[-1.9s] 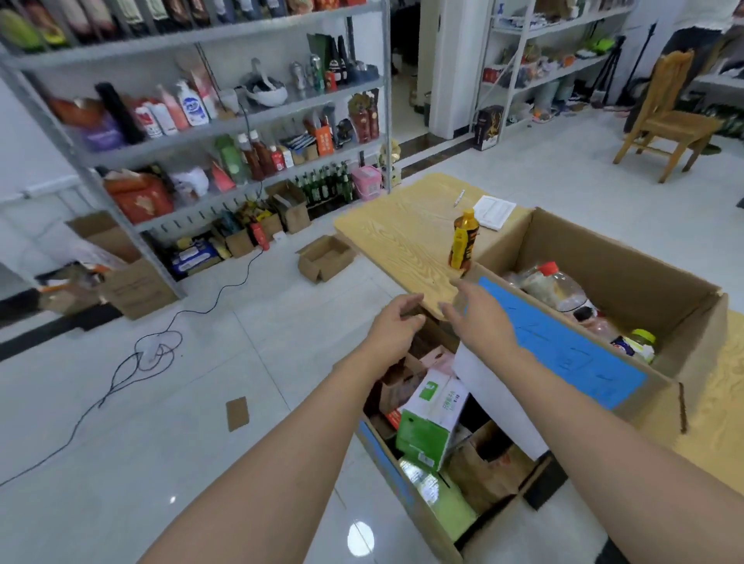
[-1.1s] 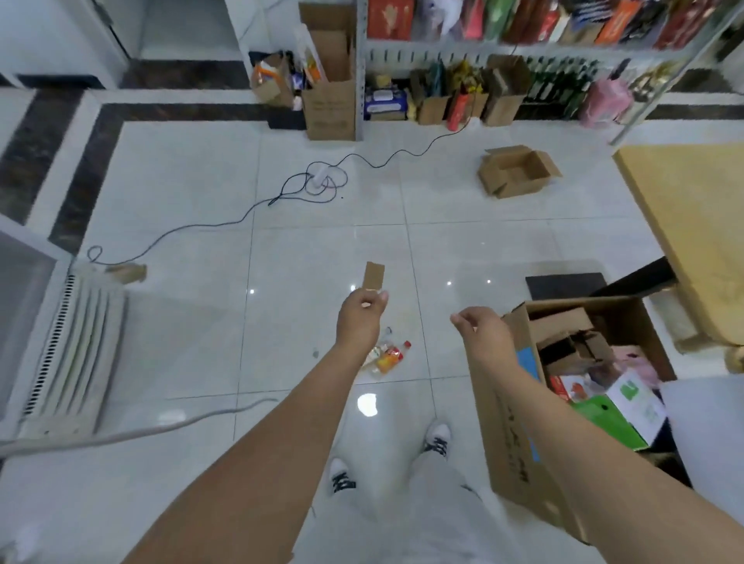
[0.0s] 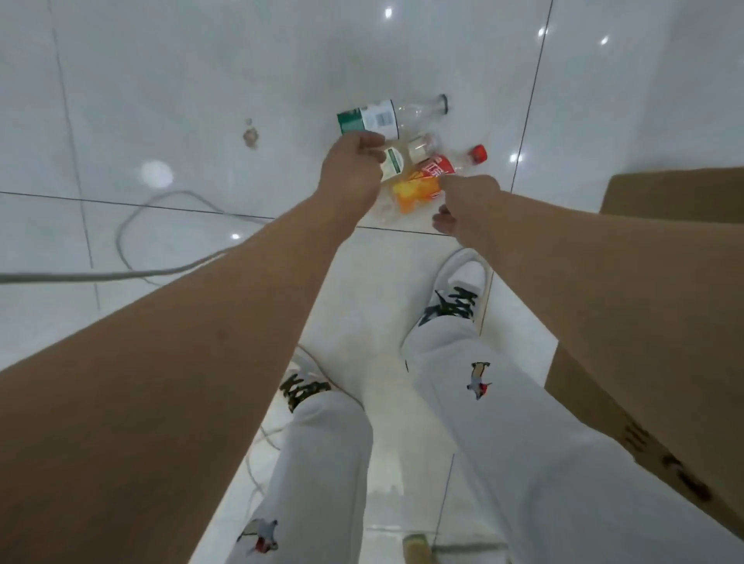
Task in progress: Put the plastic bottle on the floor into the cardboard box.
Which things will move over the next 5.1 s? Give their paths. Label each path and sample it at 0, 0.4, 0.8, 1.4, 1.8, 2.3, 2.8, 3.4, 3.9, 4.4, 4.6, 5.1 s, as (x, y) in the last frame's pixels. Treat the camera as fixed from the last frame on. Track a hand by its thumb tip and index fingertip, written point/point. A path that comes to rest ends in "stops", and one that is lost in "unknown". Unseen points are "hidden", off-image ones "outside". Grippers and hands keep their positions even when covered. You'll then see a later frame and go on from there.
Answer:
iced tea bottle with red cap and red-orange label: (430, 179) (460, 176) (495, 173) hidden hidden hidden hidden hidden hidden hidden hidden hidden

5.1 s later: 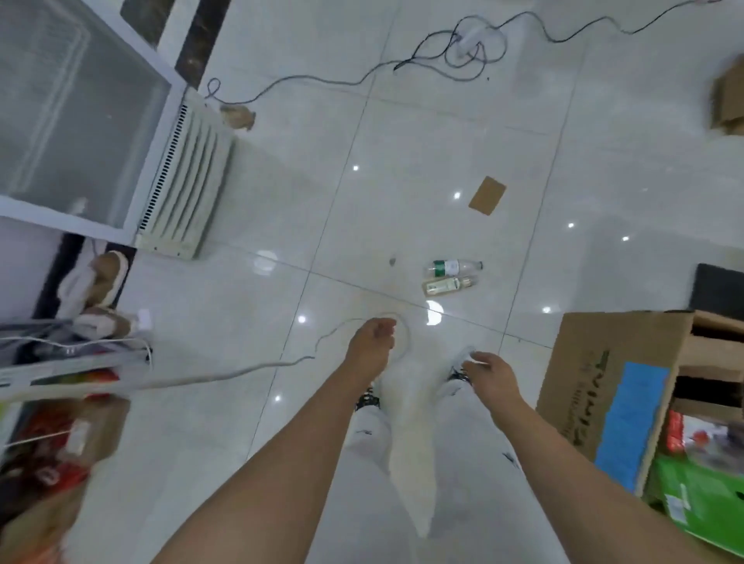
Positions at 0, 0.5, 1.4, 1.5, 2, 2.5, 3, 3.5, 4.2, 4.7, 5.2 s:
clear bottle with pale yellow label: (448, 285) (448, 285) (458, 295) (464, 296) (712, 252) hidden hidden outside outside stops
left hand: (389, 337)/(395, 324) (430, 304)/(433, 295) (427, 318)/(428, 309) (431, 312)/(433, 302) (637, 237)/(655, 218) unknown
right hand: (467, 367)/(472, 360) (462, 295)/(464, 306) (444, 291)/(451, 296) (451, 294)/(457, 298) (668, 264)/(688, 252) unknown

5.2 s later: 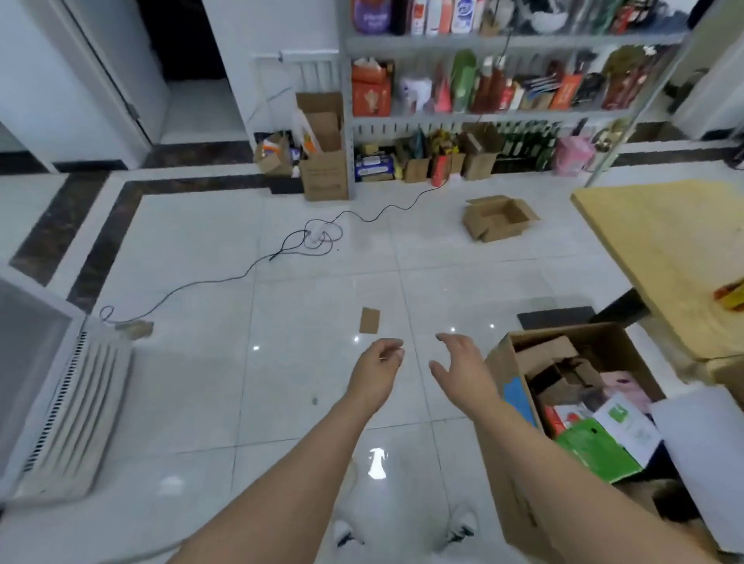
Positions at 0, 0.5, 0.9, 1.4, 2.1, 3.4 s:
clear water bottle with green-white label: (364, 383) (364, 383) (364, 383) (364, 383) (383, 319) outside
left hand: (400, 351)/(404, 344) (301, 360)/(303, 350) (331, 371)/(328, 362) (344, 392)/(343, 389) (347, 339)/(348, 333) outside
right hand: (433, 362)/(440, 336) (352, 361)/(351, 341) (355, 364)/(362, 353) (356, 378)/(365, 388) (370, 322)/(386, 321) outside

